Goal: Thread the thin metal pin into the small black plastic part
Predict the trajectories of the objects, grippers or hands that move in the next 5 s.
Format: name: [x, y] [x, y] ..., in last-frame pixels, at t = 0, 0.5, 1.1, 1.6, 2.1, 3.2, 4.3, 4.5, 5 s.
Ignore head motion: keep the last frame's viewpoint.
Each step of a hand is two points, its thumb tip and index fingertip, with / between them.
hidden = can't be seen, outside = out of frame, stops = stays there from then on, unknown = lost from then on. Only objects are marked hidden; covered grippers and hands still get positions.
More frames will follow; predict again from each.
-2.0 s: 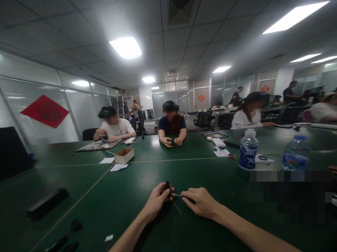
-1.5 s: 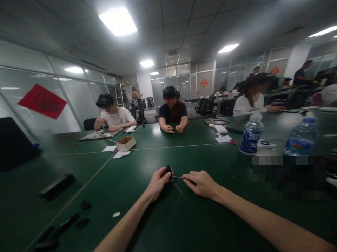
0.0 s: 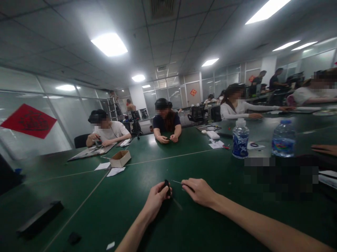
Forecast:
thin metal pin tool with black handle: [181, 183] [180, 190] [182, 191] [181, 189] [182, 189] [184, 181] [181, 189] [185, 177] [182, 190]
right hand: [184, 185]/[181, 184] [184, 193]/[180, 192] [184, 193]/[180, 191] [183, 192]/[180, 190] [183, 191]/[180, 192] [185, 184]/[182, 183] [183, 193]/[180, 191] [185, 182]/[182, 181] [183, 192]/[180, 193]

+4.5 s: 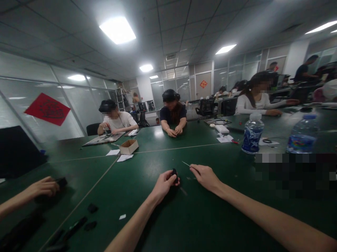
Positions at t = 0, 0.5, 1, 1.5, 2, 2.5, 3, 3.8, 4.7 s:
thin metal pin tool with black handle: [191, 167] [187, 178] [187, 179] [187, 177] [189, 170] [188, 174] [188, 175] [187, 178] [187, 180]
left hand: [177, 173]/[178, 174] [175, 172]/[176, 172] [177, 173]/[177, 173] [176, 172]/[177, 173] [174, 172]/[174, 169] [175, 174]/[175, 168] [174, 172]/[172, 169] [176, 174]/[176, 171] [175, 176]/[174, 166]
right hand: [190, 171]/[187, 170] [188, 180]/[184, 180] [188, 181]/[185, 179] [187, 179]/[185, 178] [189, 173]/[187, 172] [188, 177]/[186, 177] [188, 178]/[185, 177] [188, 180]/[185, 180] [189, 181]/[186, 181]

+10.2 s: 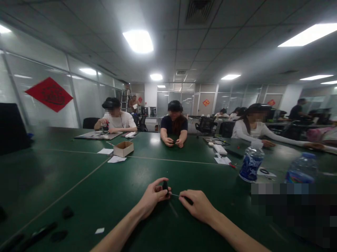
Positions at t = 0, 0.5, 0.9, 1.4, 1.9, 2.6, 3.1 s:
thin metal pin tool with black handle: [180, 196] [180, 196] [181, 196] [182, 196] [181, 197] [181, 196] [199, 177]
right hand: [180, 197]/[178, 199] [181, 198]/[178, 200] [181, 197]/[179, 199] [181, 197]/[179, 199] [181, 198]/[180, 199] [182, 196]/[182, 200] [200, 177]/[195, 184]

